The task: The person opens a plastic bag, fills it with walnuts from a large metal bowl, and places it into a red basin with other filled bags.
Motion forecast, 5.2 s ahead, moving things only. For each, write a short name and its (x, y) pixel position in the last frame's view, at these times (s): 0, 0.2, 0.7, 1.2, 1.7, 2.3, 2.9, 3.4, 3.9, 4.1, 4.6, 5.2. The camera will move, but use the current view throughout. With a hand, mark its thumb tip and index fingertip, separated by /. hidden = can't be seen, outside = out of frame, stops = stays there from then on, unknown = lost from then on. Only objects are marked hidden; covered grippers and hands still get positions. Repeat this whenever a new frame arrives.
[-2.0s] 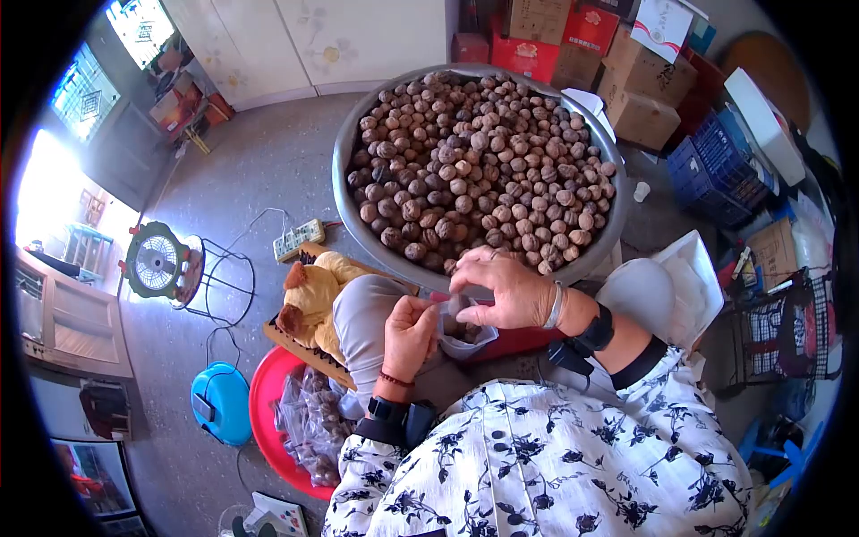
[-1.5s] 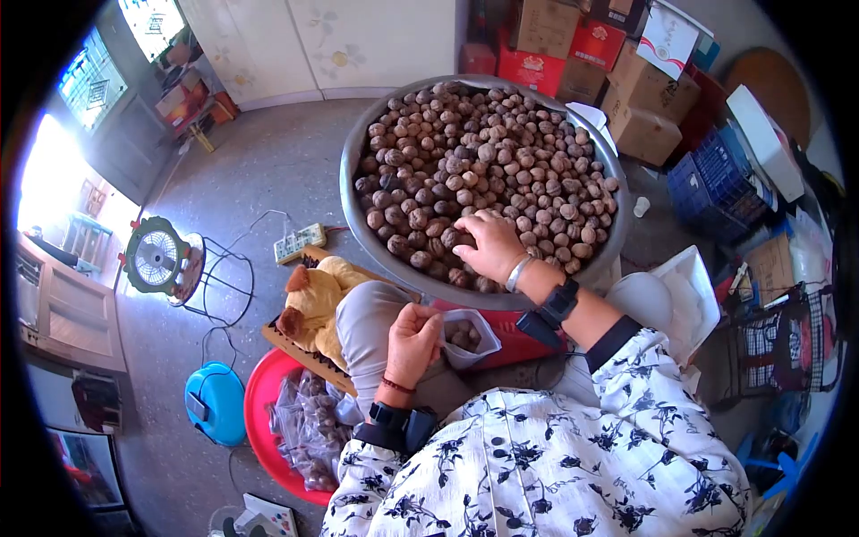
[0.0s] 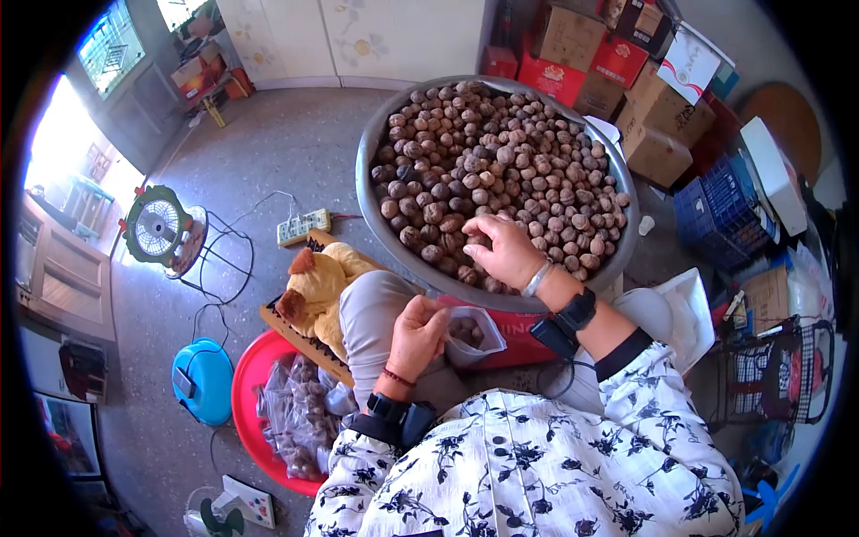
clear plastic bag: (471, 336) (472, 337) (472, 336) (471, 337) (471, 334) (473, 339) (471, 339) (466, 335) (472, 335) (474, 356) (273, 361) (267, 461)
brown walnut: (476, 243) (458, 221) (462, 231) (465, 300) hidden hidden hidden hidden hidden hidden hidden hidden
brown walnut: hidden hidden hidden hidden hidden (437, 216) (465, 301) hidden hidden hidden hidden hidden
left hand: (446, 306)/(444, 309) (447, 306)/(444, 310) (448, 306)/(445, 309) (445, 305)/(443, 306) (445, 305)/(445, 307) (450, 309)/(448, 312) (445, 305)/(446, 307) (441, 303)/(440, 306) (471, 344)/(468, 301) (466, 344)/(461, 334) (244, 369)/(238, 380) (246, 472)/(253, 478)
right hand: (468, 246)/(468, 229) (455, 227)/(452, 205) (462, 230)/(465, 219) (476, 304)/(472, 286) (474, 268)/(474, 258) (442, 222)/(432, 202) (475, 310)/(468, 288) (487, 347)/(500, 331) (498, 341)/(501, 336) (493, 336)/(492, 332) (496, 345)/(495, 338) (503, 355)/(502, 347)

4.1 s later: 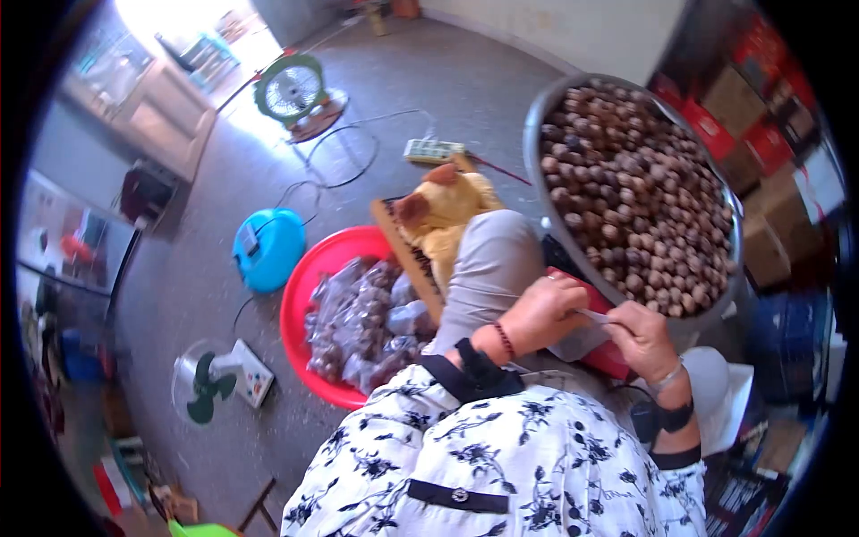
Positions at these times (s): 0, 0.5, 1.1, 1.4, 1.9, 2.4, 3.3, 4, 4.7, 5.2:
clear plastic bag: (581, 334) (393, 245) (299, 346) (282, 370) (306, 350) (297, 330) (328, 310) stops
left hand: (580, 320)/(582, 308) (361, 237)/(348, 245) (272, 347)/(274, 355) (262, 376)/(264, 384) (286, 361)/(295, 368) (277, 344)/(285, 346) (333, 323)/(304, 326) (358, 307)/(345, 292) (449, 231)/(451, 220) (563, 299)/(569, 292)
right hand: (610, 323)/(611, 319) (595, 336)/(597, 329) (586, 351)/(588, 343) (587, 353)/(590, 344) (591, 346)/(594, 342) (591, 341)/(594, 337) (599, 343)/(602, 339) (599, 344)/(600, 335) (605, 352)/(607, 348) (738, 389)/(737, 390)

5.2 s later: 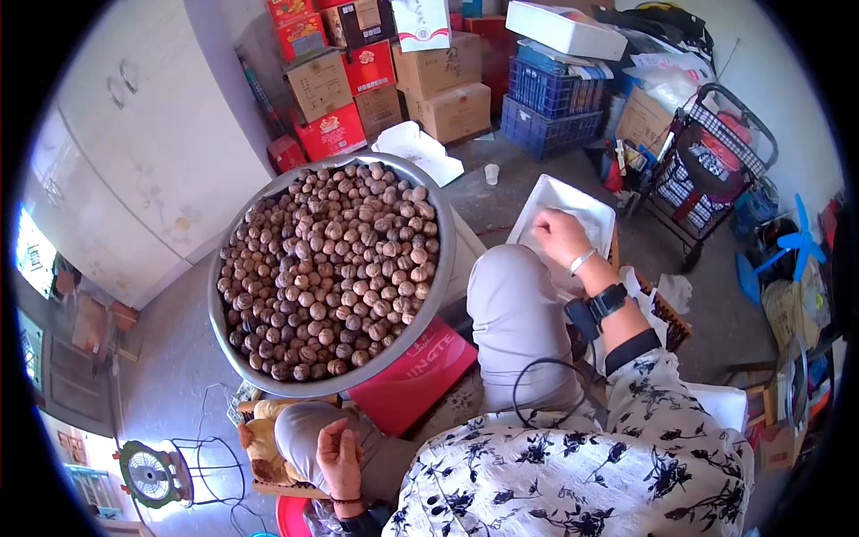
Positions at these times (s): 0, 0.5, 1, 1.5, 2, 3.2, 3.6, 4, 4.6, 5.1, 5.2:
clear plastic bag: hidden (555, 244) (411, 308) (369, 431) (365, 429) (366, 436) (353, 438) (343, 424) (344, 419) (343, 420) (337, 419)
left hand: (345, 428)/(343, 419) (348, 428)/(348, 420) (360, 431)/(357, 423) (366, 427)/(364, 422) (348, 438)/(343, 432) (335, 418)/(336, 415) (327, 425)/(324, 420) (316, 419)/(316, 420) (316, 413)/(317, 415) stops
right hand: (535, 230)/(537, 231) (563, 230)/(563, 238) (430, 332)/(421, 330) (369, 430)/(367, 427) (362, 410)/(370, 408) (356, 427)/(337, 416) (360, 424)/(338, 409) (334, 397)/(330, 389) (374, 312)/(374, 298) (332, 414)/(320, 398) (331, 406)/(320, 392)

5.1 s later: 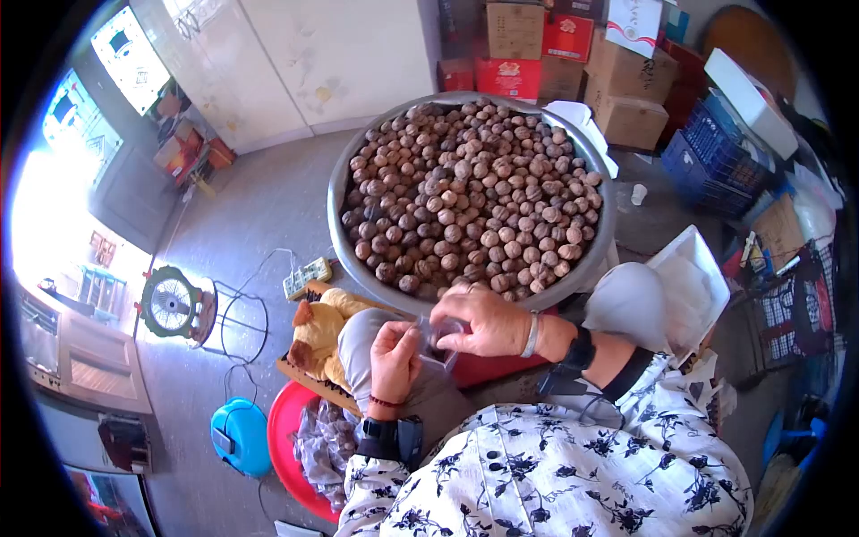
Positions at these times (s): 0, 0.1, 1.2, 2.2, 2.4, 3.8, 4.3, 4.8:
right hand: (443, 339)/(438, 319) (445, 331)/(442, 313) (526, 198)/(530, 182) (483, 207)/(487, 188) (480, 187)/(486, 160) (411, 194)/(414, 177) (418, 207)/(429, 206) (450, 253)/(454, 231)

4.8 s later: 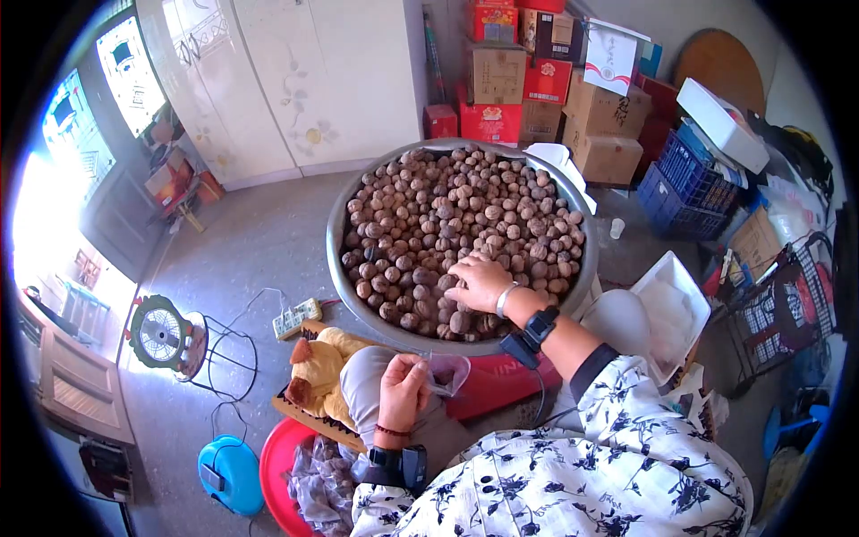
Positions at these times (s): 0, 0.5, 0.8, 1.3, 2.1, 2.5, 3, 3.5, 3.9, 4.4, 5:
right hand: (449, 290)/(451, 270) (482, 289)/(468, 278) (488, 285)/(479, 277) (472, 307)/(466, 292) (476, 315)/(471, 302) (469, 328)/(457, 310) (460, 342)/(458, 318) (454, 386)/(445, 366) (466, 380)/(464, 378) (478, 368)/(474, 365) (474, 303)/(475, 285)

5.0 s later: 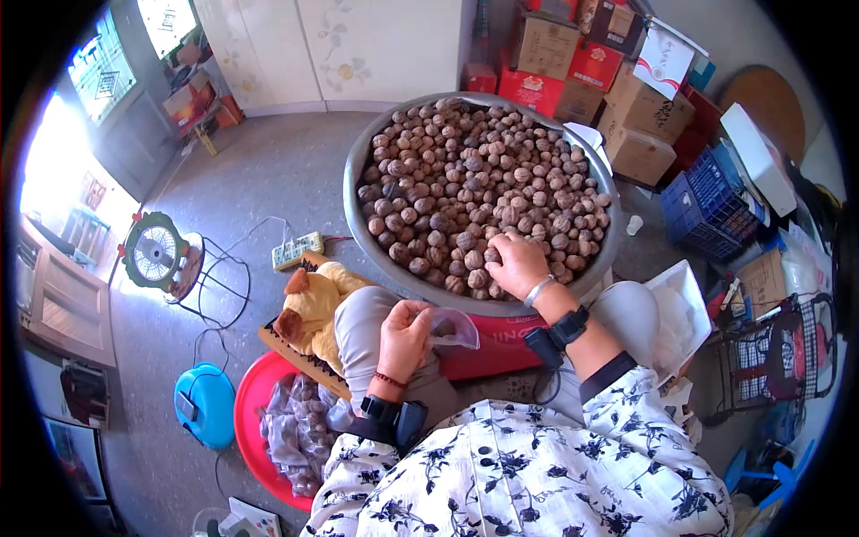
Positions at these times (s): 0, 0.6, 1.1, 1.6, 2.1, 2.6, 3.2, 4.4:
brown walnut: (493, 255) (448, 321) hidden hidden hidden hidden hidden hidden
pair of brown walnuts: hidden hidden hidden hidden (469, 240) (463, 278) hidden hidden
right hand: (490, 261)/(494, 243) (459, 314)/(455, 290) (468, 346)/(466, 338) (486, 329)/(486, 326) (469, 241)/(472, 227) (458, 287)/(460, 264) (462, 254)/(466, 242) (456, 287)/(457, 261)

